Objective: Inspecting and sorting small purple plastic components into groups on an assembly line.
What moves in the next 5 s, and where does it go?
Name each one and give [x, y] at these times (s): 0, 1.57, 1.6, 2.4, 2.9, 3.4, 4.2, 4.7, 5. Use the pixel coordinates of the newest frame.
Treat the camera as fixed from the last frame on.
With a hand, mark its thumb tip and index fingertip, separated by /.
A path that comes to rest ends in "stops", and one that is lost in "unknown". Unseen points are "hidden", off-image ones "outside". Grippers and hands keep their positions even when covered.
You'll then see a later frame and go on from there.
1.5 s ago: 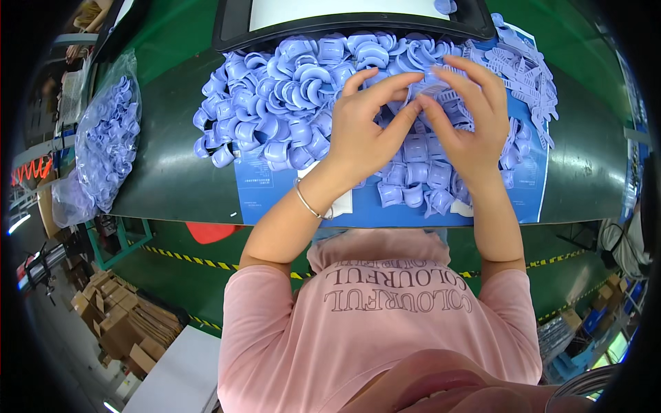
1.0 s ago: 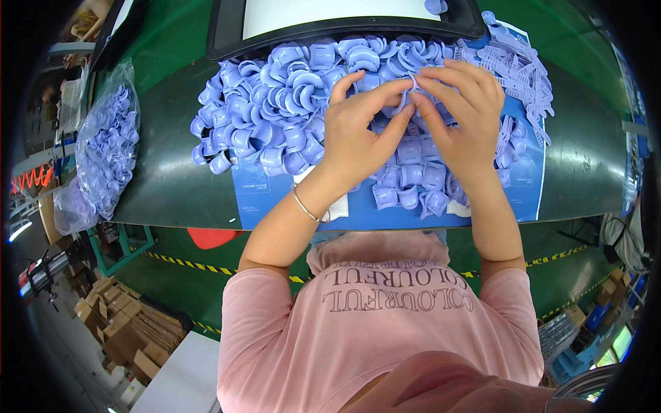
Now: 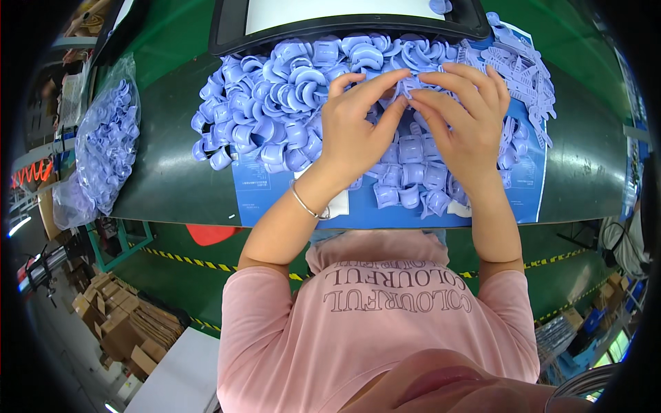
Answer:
purple plastic shell with attached strap: [406, 90] [419, 100] [421, 98] [430, 87] [418, 101] [421, 105] [414, 103] [409, 100] [414, 110]
left hand: [401, 104]/[408, 75] [419, 107]/[420, 79] [420, 109]/[421, 81] [422, 117]/[431, 113] [408, 99]/[394, 62] [408, 105]/[404, 70] [409, 120]/[412, 71] [413, 114]/[413, 71] [417, 129]/[420, 80]
right hand: [422, 104]/[421, 94] [436, 100]/[431, 90] [435, 101]/[431, 91] [438, 97]/[436, 85] [427, 111]/[431, 111] [427, 95]/[433, 92] [424, 93]/[428, 90] [428, 99]/[427, 91] [427, 103]/[426, 99]

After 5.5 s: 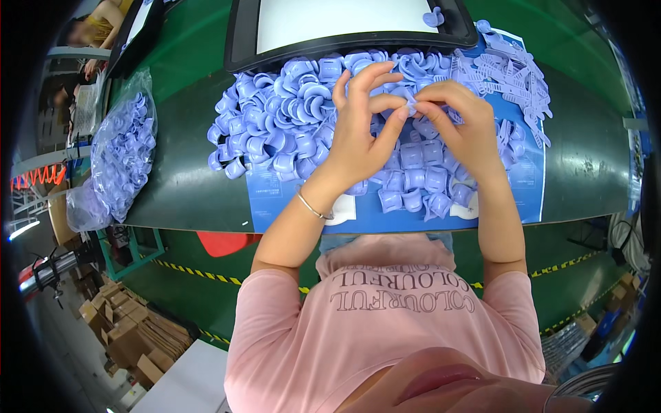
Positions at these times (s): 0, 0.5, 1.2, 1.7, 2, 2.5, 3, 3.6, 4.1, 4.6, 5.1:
purple plastic shell with attached strap: [409, 105] [405, 102] [393, 142] hidden hidden hidden hidden hidden hidden hidden hidden
curved purple plastic shell: hidden hidden hidden [393, 117] [394, 117] [401, 122] [406, 108] [400, 112] [380, 85] [392, 91] [405, 103]
slotted purple plastic strap: hidden hidden hidden [442, 100] [440, 100] [444, 106] [441, 101] [429, 112] [444, 105] [428, 123] [425, 127]
left hand: [405, 113]/[387, 65] [410, 116]/[398, 89] [374, 93]/[369, 67] [384, 127]/[400, 101] [393, 127]/[399, 102] [383, 131]/[395, 120] [402, 118]/[396, 111] [410, 125]/[405, 94] [384, 86]/[377, 72] [390, 98]/[386, 79] [403, 113]/[407, 95]
right hand: [422, 107]/[421, 101] [420, 112]/[420, 104] [413, 142]/[409, 132] [453, 104]/[451, 84] [451, 87]/[455, 83] [445, 113]/[445, 102] [442, 106]/[444, 97] [409, 115]/[415, 107] [447, 74]/[409, 98] [425, 96]/[391, 132] [418, 110]/[408, 144]

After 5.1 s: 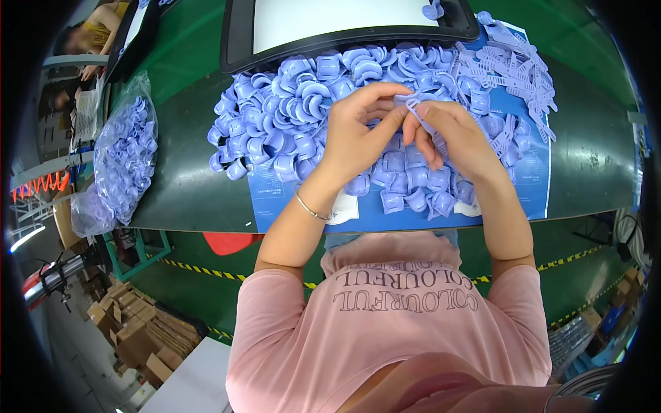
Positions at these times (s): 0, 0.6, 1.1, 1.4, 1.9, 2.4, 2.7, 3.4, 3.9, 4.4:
curved purple plastic shell: [406, 99] [409, 100] [406, 97] [423, 101] [421, 93] [425, 98] [428, 101] [434, 108] [411, 100] [408, 99]
slotted purple plastic strap: [427, 124] [429, 119] [424, 114] [430, 104] hidden hidden hidden [439, 94] [419, 83] [412, 90]
left hand: [404, 110]/[407, 91] [405, 112]/[410, 93] [402, 108]/[407, 89] [413, 108]/[417, 97] [417, 105]/[408, 101] [410, 108]/[403, 101] [413, 108]/[403, 100] [424, 124]/[430, 92] [413, 112]/[410, 86] [407, 111]/[408, 85]
right hand: [419, 106]/[409, 142] [423, 102]/[414, 136] [419, 100]/[412, 130] [430, 99]/[424, 117] [433, 88]/[430, 88] [417, 104]/[425, 90] [415, 112]/[421, 101] [449, 80]/[450, 79] [434, 87]/[443, 71] [420, 104]/[417, 84]

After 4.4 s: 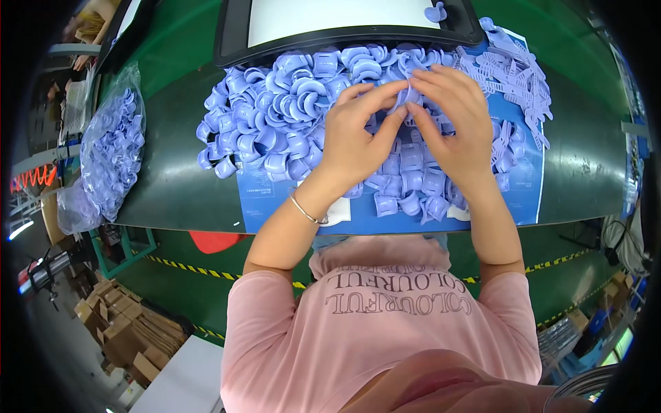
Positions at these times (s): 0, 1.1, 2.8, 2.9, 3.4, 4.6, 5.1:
curved purple plastic shell: [406, 100] [398, 97] [421, 106] [410, 106] [416, 118] [403, 103] [407, 107]
slotted purple plastic strap: [410, 91] [407, 90] [427, 99] [415, 98] hidden [410, 103] [411, 104]
left hand: [403, 113]/[406, 86] [399, 108]/[405, 83] [410, 120]/[422, 105] [405, 114]/[398, 72] [412, 121]/[395, 68] [398, 122]/[389, 65] [407, 118]/[408, 80]
right hand: [417, 105]/[416, 85] [419, 106]/[417, 97] [431, 100]/[427, 88] [420, 104]/[421, 95] [428, 110]/[427, 106] [417, 102]/[419, 100] [423, 104]/[423, 95]

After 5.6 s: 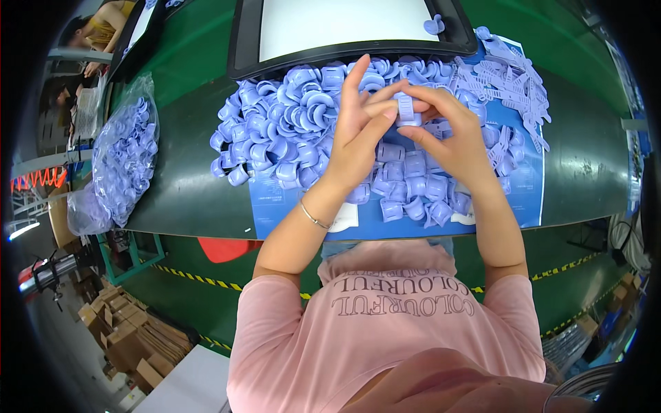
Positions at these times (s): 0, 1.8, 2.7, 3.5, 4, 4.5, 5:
slotted purple plastic strap: hidden [441, 86] [428, 94] [447, 95] [441, 97] [430, 109] [423, 116]
left hand: [393, 110]/[364, 58] [402, 112]/[392, 92] [394, 106]/[382, 83] [401, 114]/[399, 98] [392, 107]/[392, 92] [393, 111]/[393, 86] [399, 117]/[398, 86]
right hand: [404, 133]/[404, 93] [447, 89]/[443, 84] [426, 98]/[417, 109] [450, 83]/[426, 89] [448, 88]/[422, 100] [441, 93]/[425, 99] [415, 119]/[421, 107]

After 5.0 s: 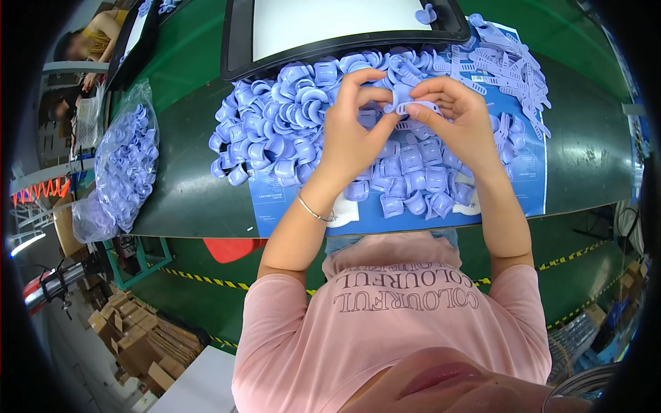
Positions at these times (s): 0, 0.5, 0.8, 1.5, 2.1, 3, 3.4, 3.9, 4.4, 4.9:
curved purple plastic shell: [400, 99] [390, 94] [382, 89] [398, 96] [403, 99] [401, 102] [396, 114] [407, 105] [406, 106] [406, 98]
slotted purple plastic strap: [418, 106] [454, 101] [442, 94] [406, 112] [407, 109] [404, 109] [401, 112] [422, 93] [408, 91] [407, 87]
left hand: [395, 110]/[391, 77] [393, 103]/[387, 86] [386, 95]/[377, 80] [392, 102]/[388, 85] [398, 111]/[398, 94] [399, 108]/[397, 105] [392, 103]/[386, 99] [412, 119]/[409, 81] [405, 116]/[403, 92] [406, 113]/[405, 89]
right hand: [410, 110]/[416, 98] [446, 72]/[413, 69] [434, 90]/[413, 72] [410, 111]/[404, 123] [412, 105]/[407, 124] [408, 104]/[409, 97] [403, 119]/[402, 101] [423, 100]/[426, 94] [414, 106]/[421, 84] [416, 100]/[416, 86]

